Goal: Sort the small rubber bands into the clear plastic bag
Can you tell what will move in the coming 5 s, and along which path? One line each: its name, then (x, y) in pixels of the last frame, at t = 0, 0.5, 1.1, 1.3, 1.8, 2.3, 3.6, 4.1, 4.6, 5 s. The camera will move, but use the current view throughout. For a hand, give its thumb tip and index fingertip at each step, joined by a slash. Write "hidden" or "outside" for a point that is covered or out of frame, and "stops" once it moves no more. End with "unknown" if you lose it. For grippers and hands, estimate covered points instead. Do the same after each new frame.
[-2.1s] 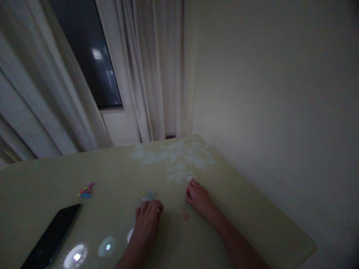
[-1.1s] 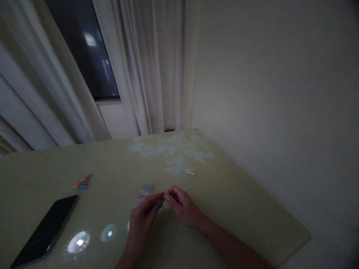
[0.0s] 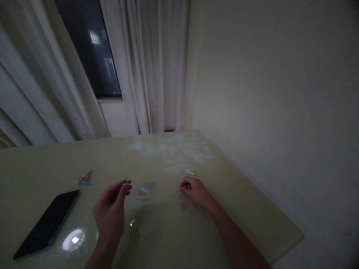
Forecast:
small bunch of pastel rubber bands: (127, 184) (147, 190) (168, 204) (168, 203) (163, 200) stops
small pink rubber band: (183, 206) (183, 206) (183, 206) (183, 206) (183, 206) (182, 206) (168, 199) hidden hidden hidden
left hand: (127, 183)/(125, 181) (148, 189)/(146, 187) (166, 203)/(167, 202) (167, 203)/(169, 202) (163, 199)/(164, 198) stops
right hand: (181, 189)/(180, 188) (182, 202)/(182, 199) (168, 202)/(171, 203) (168, 202)/(171, 203) (180, 201)/(180, 199) (184, 206)/(183, 205) (166, 200)/(167, 201) (164, 200)/(165, 199) (160, 206)/(165, 199) (161, 203)/(165, 200)

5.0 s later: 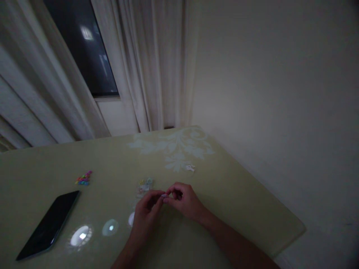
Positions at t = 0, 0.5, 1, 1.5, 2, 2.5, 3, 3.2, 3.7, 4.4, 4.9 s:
right hand: (162, 201)/(166, 197) (162, 198)/(166, 196) (166, 194)/(167, 194) (164, 194)/(167, 193) (166, 193)/(166, 193) (164, 192)/(164, 195) (164, 192)/(163, 196) (164, 192)/(163, 199) (164, 194)/(163, 199) (163, 196)/(164, 197) (161, 198)/(164, 198)

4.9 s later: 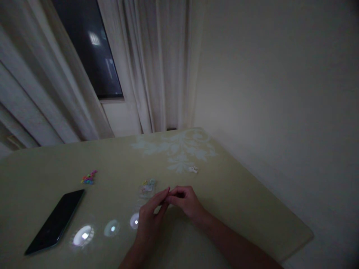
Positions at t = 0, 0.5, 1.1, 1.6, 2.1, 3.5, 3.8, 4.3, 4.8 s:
small clear plastic box: (148, 189) (148, 189) (148, 189) (148, 188) (147, 190) (170, 202) (171, 203) (196, 167) (198, 166)
clear lid with white label: (193, 170) (193, 170) (193, 170) (195, 170) (192, 173) (171, 193) (171, 194) (195, 163) (198, 162)
pile of colorful small rubber bands: (149, 187) (149, 187) (149, 187) (149, 187) (148, 189) (171, 203) (171, 205) (186, 183) (198, 167)
left hand: (168, 200)/(170, 190) (167, 199)/(169, 193) (149, 186)/(149, 184) (149, 188)/(150, 185) (148, 195)/(145, 178) (163, 210)/(171, 194) (160, 213)/(170, 193) (163, 203)/(171, 195) (168, 218)/(176, 206)
right hand: (164, 199)/(166, 199) (164, 198)/(167, 197) (186, 172)/(186, 172) (191, 170)/(191, 165) (187, 176)/(188, 168) (171, 213)/(166, 197) (170, 213)/(166, 198) (195, 169)/(191, 164) (148, 243)/(146, 210)

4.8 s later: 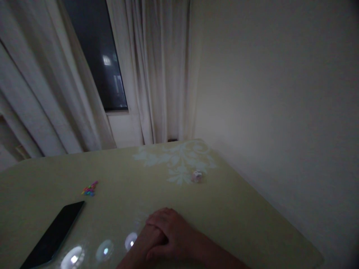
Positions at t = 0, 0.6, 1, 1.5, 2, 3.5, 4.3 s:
small clear plastic box: (197, 179) (197, 179) (197, 179) (197, 179) (197, 179) (165, 205) (165, 217)
clear lid with white label: (197, 174) (197, 174) (197, 174) (197, 174) (197, 174) (166, 196) (166, 212)
pile of colorful small rubber bands: (197, 179) (197, 179) (197, 179) (197, 179) (197, 179) hidden (165, 220)
left hand: (167, 236)/(176, 222) (166, 236)/(176, 226) (165, 236)/(176, 226) (165, 235)/(176, 225) (165, 235)/(176, 224) (159, 219)/(159, 197) (160, 228)/(159, 204)
right hand: (146, 263)/(144, 226) (148, 262)/(147, 224) (148, 262)/(147, 224) (148, 263)/(147, 224) (149, 262)/(147, 225) (162, 227)/(158, 209) (167, 234)/(162, 202)

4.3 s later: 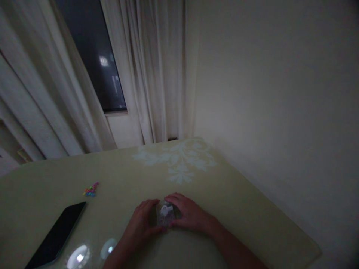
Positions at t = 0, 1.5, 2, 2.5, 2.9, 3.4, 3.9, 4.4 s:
small clear plastic box: (165, 215) (154, 202) (154, 204) (140, 197) (130, 197) (138, 201) (140, 203) (142, 206)
clear lid with white label: (166, 210) (193, 182) stops
pile of colorful small rubber bands: (165, 218) hidden (166, 209) (163, 210) (155, 217) (164, 212) (172, 208) (165, 204)
left hand: (161, 226)/(160, 203) (151, 207)/(155, 190) (147, 214)/(162, 197) (145, 200)/(139, 185) (137, 196)/(125, 187) (142, 202)/(135, 190) (155, 210)/(157, 198) (160, 208)/(165, 205)
right hand: (168, 231)/(163, 200) (162, 222)/(162, 197) (163, 221)/(164, 196) (162, 222)/(162, 197) (152, 228)/(148, 203) (166, 206)/(165, 207) (174, 216)/(172, 203) (167, 205)/(162, 204)

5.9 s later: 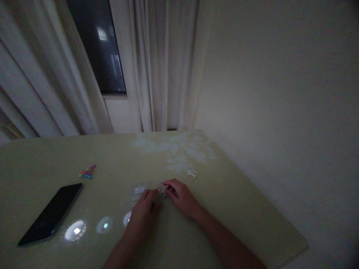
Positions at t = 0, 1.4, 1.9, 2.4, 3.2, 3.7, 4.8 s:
left hand: (156, 203)/(159, 192) (156, 203)/(161, 190) (157, 197)/(162, 194) (158, 197)/(165, 192) (158, 199)/(162, 200) (154, 197)/(157, 193) (162, 196)/(165, 190)
right hand: (166, 191)/(161, 185) (165, 203)/(160, 185) (163, 193)/(158, 192) (164, 193)/(158, 190) (171, 189)/(167, 188) (171, 190)/(172, 191) (167, 194)/(168, 194)

